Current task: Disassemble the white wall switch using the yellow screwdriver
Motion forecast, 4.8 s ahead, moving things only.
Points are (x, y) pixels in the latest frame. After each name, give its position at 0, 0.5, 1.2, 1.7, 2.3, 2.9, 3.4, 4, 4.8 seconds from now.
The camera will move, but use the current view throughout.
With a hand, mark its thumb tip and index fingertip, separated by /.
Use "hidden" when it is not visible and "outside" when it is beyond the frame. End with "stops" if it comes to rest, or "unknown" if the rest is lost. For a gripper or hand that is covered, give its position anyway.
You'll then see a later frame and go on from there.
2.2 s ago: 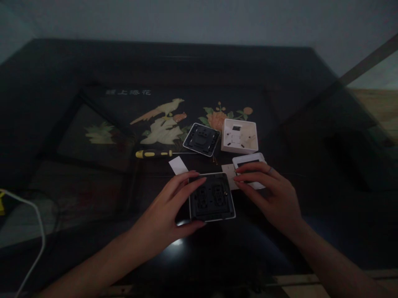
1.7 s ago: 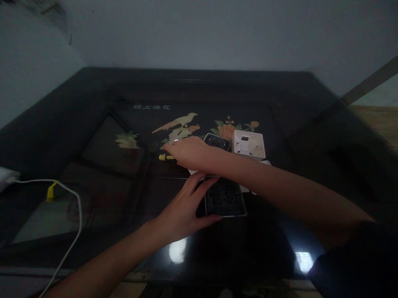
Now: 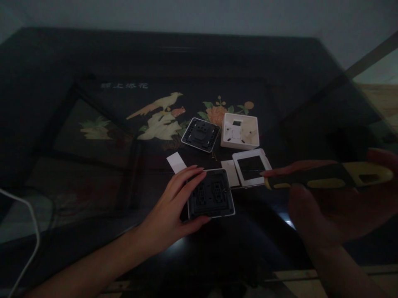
yellow and black screwdriver: (317, 178) (275, 192) (273, 188) (271, 186) (269, 185) (273, 192) (286, 207) (286, 206) hidden
left hand: (205, 214)/(209, 174) (206, 214)/(207, 174) (207, 215)/(209, 176) (207, 213)/(210, 175) (211, 223)/(210, 174) (207, 214)/(209, 172) stops
right hand: (279, 183)/(380, 149) (260, 199)/(234, 195) (256, 197)/(234, 192) (259, 195)/(233, 186) (260, 197)/(233, 189) (256, 194)/(242, 182) (266, 216)/(250, 199) unknown

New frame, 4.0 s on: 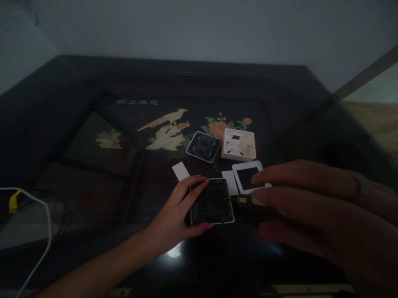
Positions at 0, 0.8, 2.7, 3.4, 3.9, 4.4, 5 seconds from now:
yellow and black screwdriver: (267, 202) (266, 199) (262, 209) (265, 201) (264, 187) (262, 193) (264, 192)

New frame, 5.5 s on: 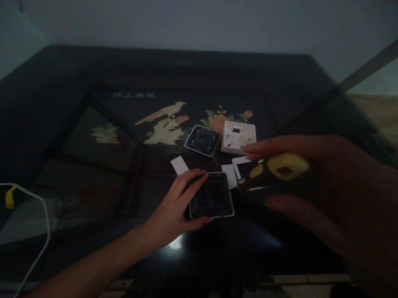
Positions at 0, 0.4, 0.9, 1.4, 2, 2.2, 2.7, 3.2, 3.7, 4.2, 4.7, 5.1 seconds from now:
yellow and black screwdriver: (267, 172) (273, 193) (272, 193) (267, 195) (263, 195) (270, 190) (261, 176) (270, 180) (277, 183) (307, 148) (265, 168) (263, 176)
wall switch with black mechanism in white box: (211, 195) (211, 195) (211, 196) (211, 195) (211, 196) (211, 195) (211, 196) (211, 195) (211, 195) (210, 195) (213, 202) (213, 210)
left hand: (209, 215)/(211, 176) (209, 216)/(209, 176) (209, 216)/(210, 176) (210, 217)/(210, 176) (209, 216)/(211, 176) (209, 216)/(211, 177) (209, 219)/(210, 176) (207, 215)/(210, 177) (207, 214)/(211, 178) (208, 220)/(210, 177) (207, 221)/(213, 180) (202, 211)/(213, 187)
right hand: (256, 178)/(243, 155) (254, 196)/(248, 179) (261, 202)/(259, 181) (265, 213)/(241, 187) (279, 217)/(245, 185) (256, 202)/(251, 175) (266, 186)/(233, 161) unknown

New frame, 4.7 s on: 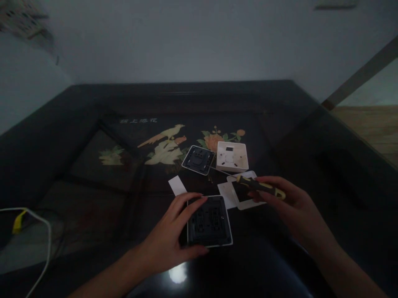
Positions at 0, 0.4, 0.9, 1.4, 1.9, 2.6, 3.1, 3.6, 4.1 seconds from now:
yellow and black screwdriver: (255, 185) (254, 193) (258, 193) (234, 198) (236, 191) (235, 194) stops
wall switch with black mechanism in white box: (209, 221) (209, 230) stops
small metal screw: (209, 179) (209, 179) (211, 179) (208, 180) (204, 182) (194, 223) hidden hidden hidden
left hand: (203, 242)/(207, 199) (197, 231)/(208, 205) (205, 179)/(208, 178) (207, 179)/(207, 179) (201, 182)/(202, 178) (193, 222)/(194, 222) (195, 228)/(198, 229) (195, 233)/(200, 232) (193, 230)/(197, 231)
right hand: (258, 191)/(256, 181) (254, 195)/(254, 192) (257, 196)/(252, 192) (233, 201)/(226, 189) (239, 202)/(232, 189) (213, 261)/(206, 215) (212, 249)/(204, 213) (203, 249)/(192, 212) (204, 250)/(193, 212)

